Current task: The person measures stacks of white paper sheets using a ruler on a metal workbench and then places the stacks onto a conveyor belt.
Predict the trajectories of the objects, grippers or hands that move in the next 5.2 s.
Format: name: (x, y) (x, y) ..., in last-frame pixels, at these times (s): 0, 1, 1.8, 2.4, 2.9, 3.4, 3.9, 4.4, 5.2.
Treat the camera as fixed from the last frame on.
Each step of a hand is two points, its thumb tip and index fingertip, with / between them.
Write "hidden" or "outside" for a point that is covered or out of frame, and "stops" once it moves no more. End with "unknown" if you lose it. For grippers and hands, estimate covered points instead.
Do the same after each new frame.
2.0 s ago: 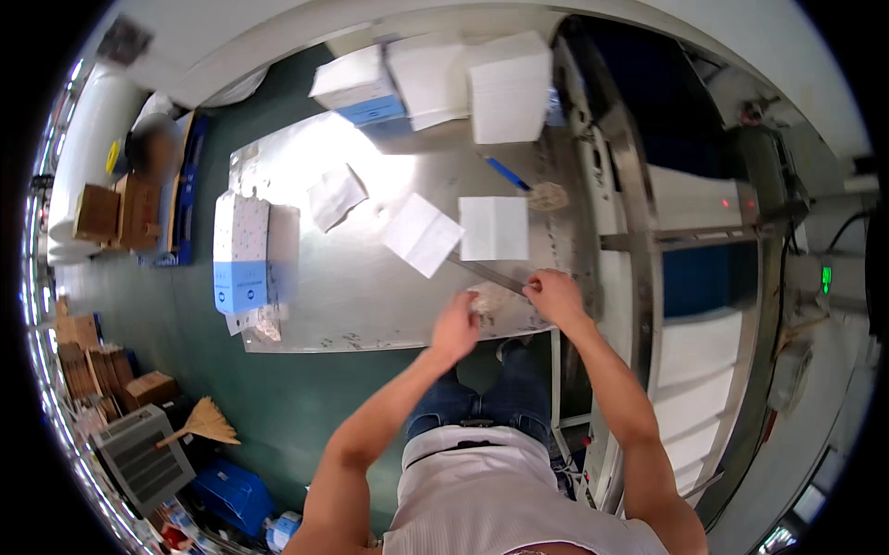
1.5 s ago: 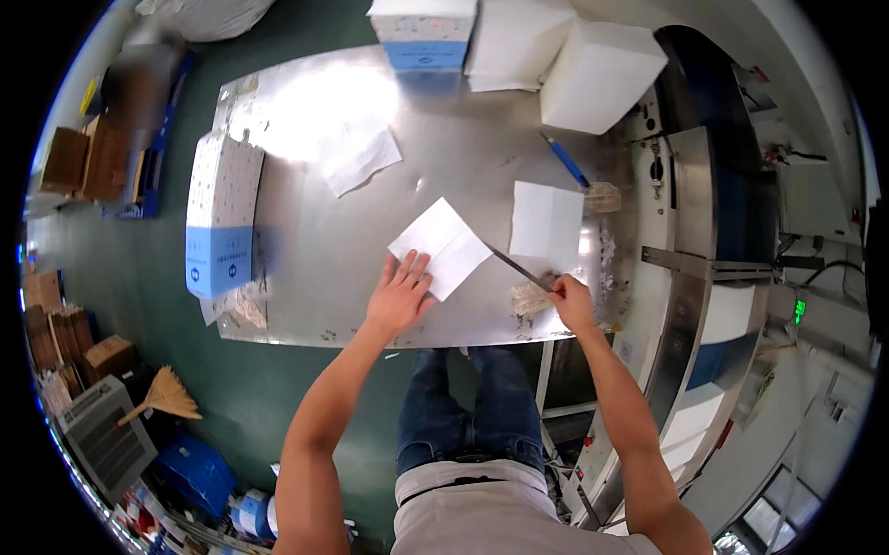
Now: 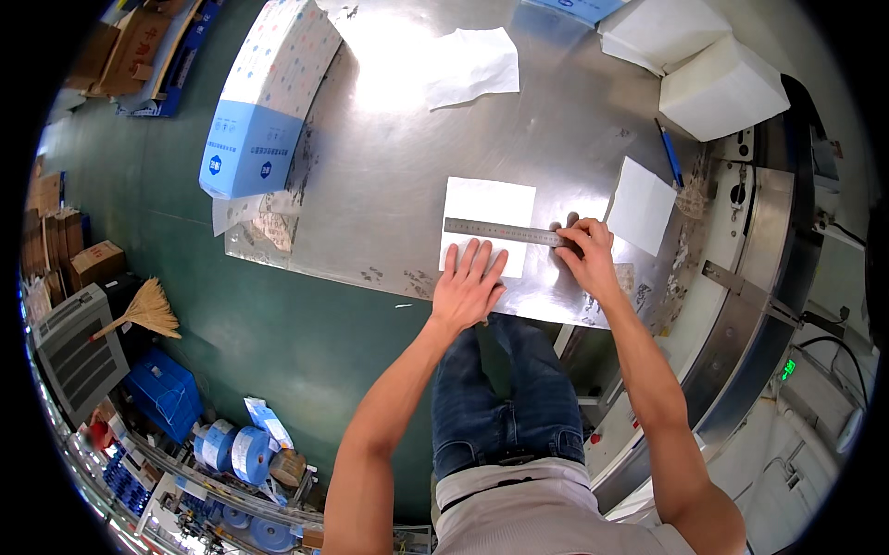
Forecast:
steel ruler: (508, 233) (504, 232) (503, 232) (502, 232) (504, 230) (635, 230) (621, 257) (574, 248) (570, 240)
white paper sheet: (488, 225) (488, 224) (489, 225) (488, 224) (492, 224) (478, 181) stops
white paper sheet: (642, 205) (642, 205) (642, 205) (642, 205) (642, 205) (637, 210) (537, 235) (556, 240) (554, 241)
left hand: (502, 288)/(504, 253) (497, 290)/(499, 254) (499, 288)/(501, 253) (498, 288)/(499, 253) (493, 289)/(496, 253) (596, 247)/(608, 216) (559, 307)/(564, 263) (558, 307)/(557, 261) (555, 308)/(556, 262)
right hand: (560, 254)/(562, 235) (555, 252)/(555, 233) (555, 251)/(555, 232) (556, 249)/(557, 234) (555, 245)/(557, 235) (628, 293)/(642, 280) (639, 302)/(649, 284) (616, 273)/(617, 255) (612, 261)/(612, 243)

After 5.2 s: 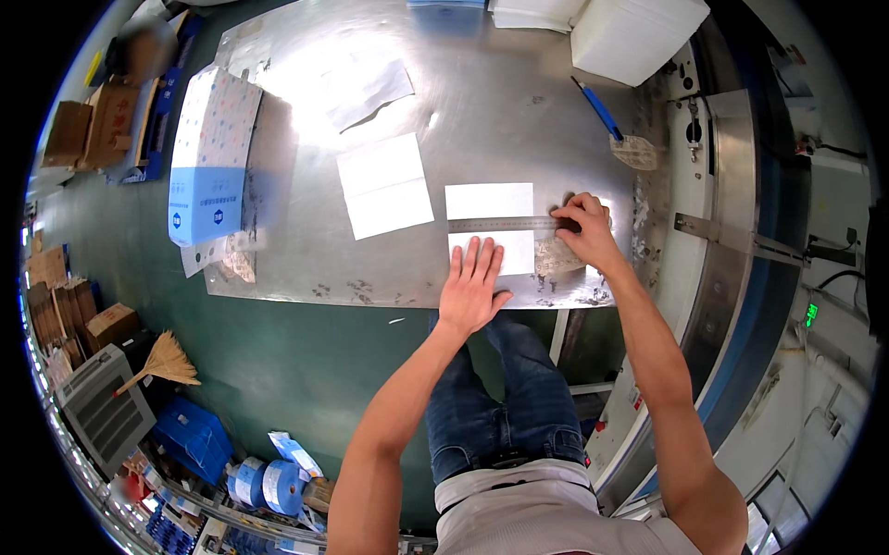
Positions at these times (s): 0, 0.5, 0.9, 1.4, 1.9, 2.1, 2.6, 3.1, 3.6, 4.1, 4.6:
steel ruler: (511, 223) (511, 223) (509, 225) (509, 224) (512, 223) (511, 224) (510, 224) (508, 224) (506, 224) (515, 225) (578, 217)
white paper sheet: (490, 228) (490, 226) (489, 227) (489, 226) (490, 226) (489, 226) (488, 226) (487, 227) (487, 227) (490, 226) (422, 213)
right hand: (561, 235)/(556, 216) (562, 233)/(556, 217) (561, 232)/(555, 218) (560, 232)/(554, 218) (562, 232)/(557, 218) (562, 233)/(556, 218) (559, 232)/(554, 218) (558, 232)/(551, 219) (558, 232)/(551, 219) (558, 230)/(558, 219) (596, 256)/(605, 248)

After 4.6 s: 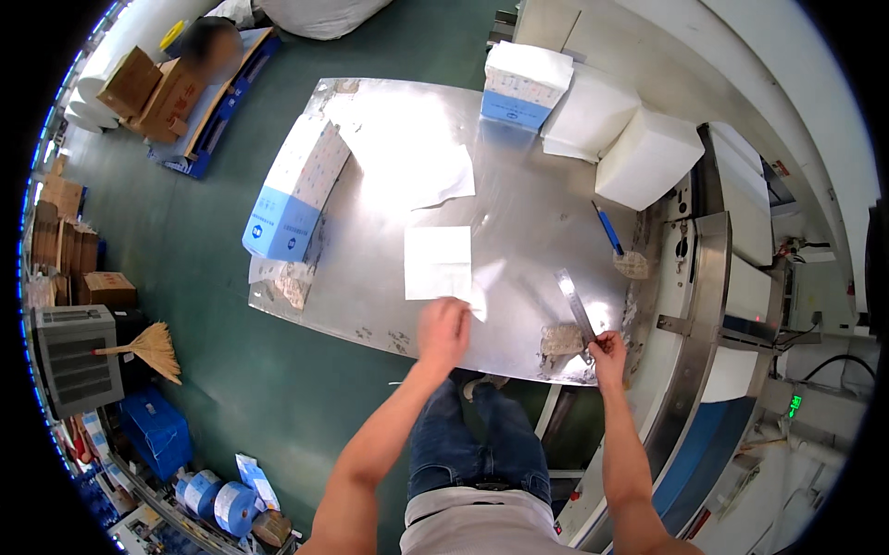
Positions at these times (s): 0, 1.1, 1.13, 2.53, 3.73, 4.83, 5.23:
steel ruler: (579, 312) (552, 318) (552, 318) (575, 324) (530, 320) (531, 321) (568, 318)
white paper sheet: (469, 289) (446, 258) stops
white paper sheet: (440, 176) (440, 176) (453, 188) (523, 317) (518, 314) (519, 316) (466, 279)
left hand: (465, 314)/(464, 308) (429, 175)/(425, 161) (435, 182)/(433, 165) (488, 363)/(512, 338) (511, 369)/(517, 336) (511, 367)/(517, 340) (439, 315)/(441, 298)
right hand: (589, 345)/(598, 338) (557, 360)/(566, 351) (557, 360)/(567, 352) (596, 352)/(602, 338) (561, 340)/(562, 325) (563, 338)/(565, 325) (580, 357)/(587, 346)

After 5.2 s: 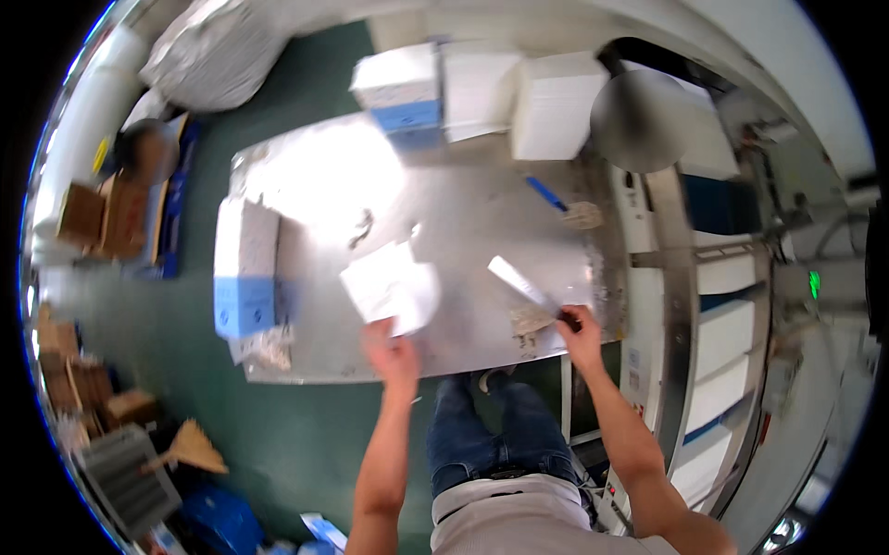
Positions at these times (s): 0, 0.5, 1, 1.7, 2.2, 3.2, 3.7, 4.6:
steel ruler: (531, 291) (492, 299) (547, 300) (539, 299) (539, 299) hidden hidden hidden
white paper sheet: (411, 296) (380, 236) (382, 205) stops
long stack of white paper sheets: hidden (680, 129) (680, 129) (686, 232) (681, 302) (636, 323) (416, 311) (411, 313)
left hand: (403, 336)/(397, 321) (373, 292)/(350, 271) (497, 315)/(498, 300) (695, 276)/(668, 251) (674, 304)/(652, 291) (599, 326)/(573, 295) (350, 325)/(331, 312) (325, 323)/(311, 303)
right hand: (559, 323)/(562, 311) (522, 312)/(522, 296) (600, 327)/(602, 312) (728, 267)/(740, 257) (721, 311)/(729, 316) (712, 346)/(731, 312) (460, 308)/(495, 267) (467, 309)/(490, 281)

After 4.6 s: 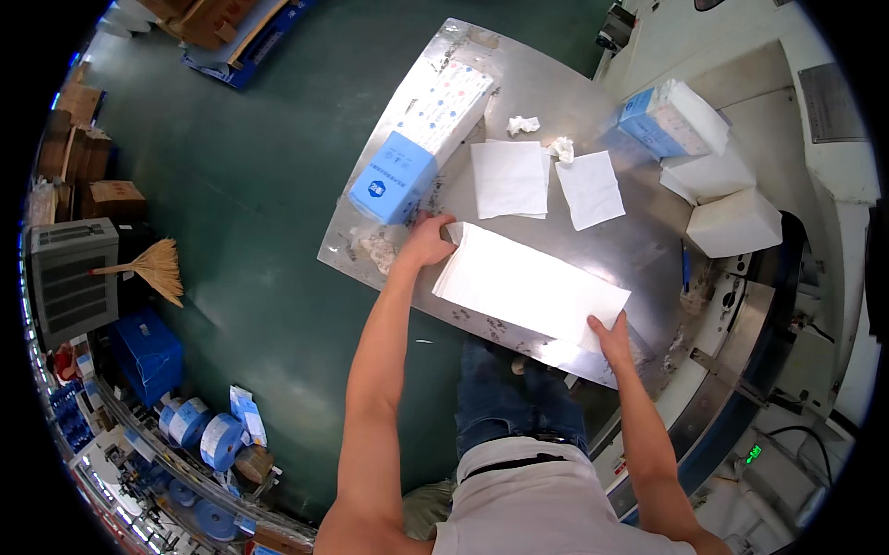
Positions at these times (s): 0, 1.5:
left hand: (452, 246)/(444, 215) (465, 188)/(443, 176)

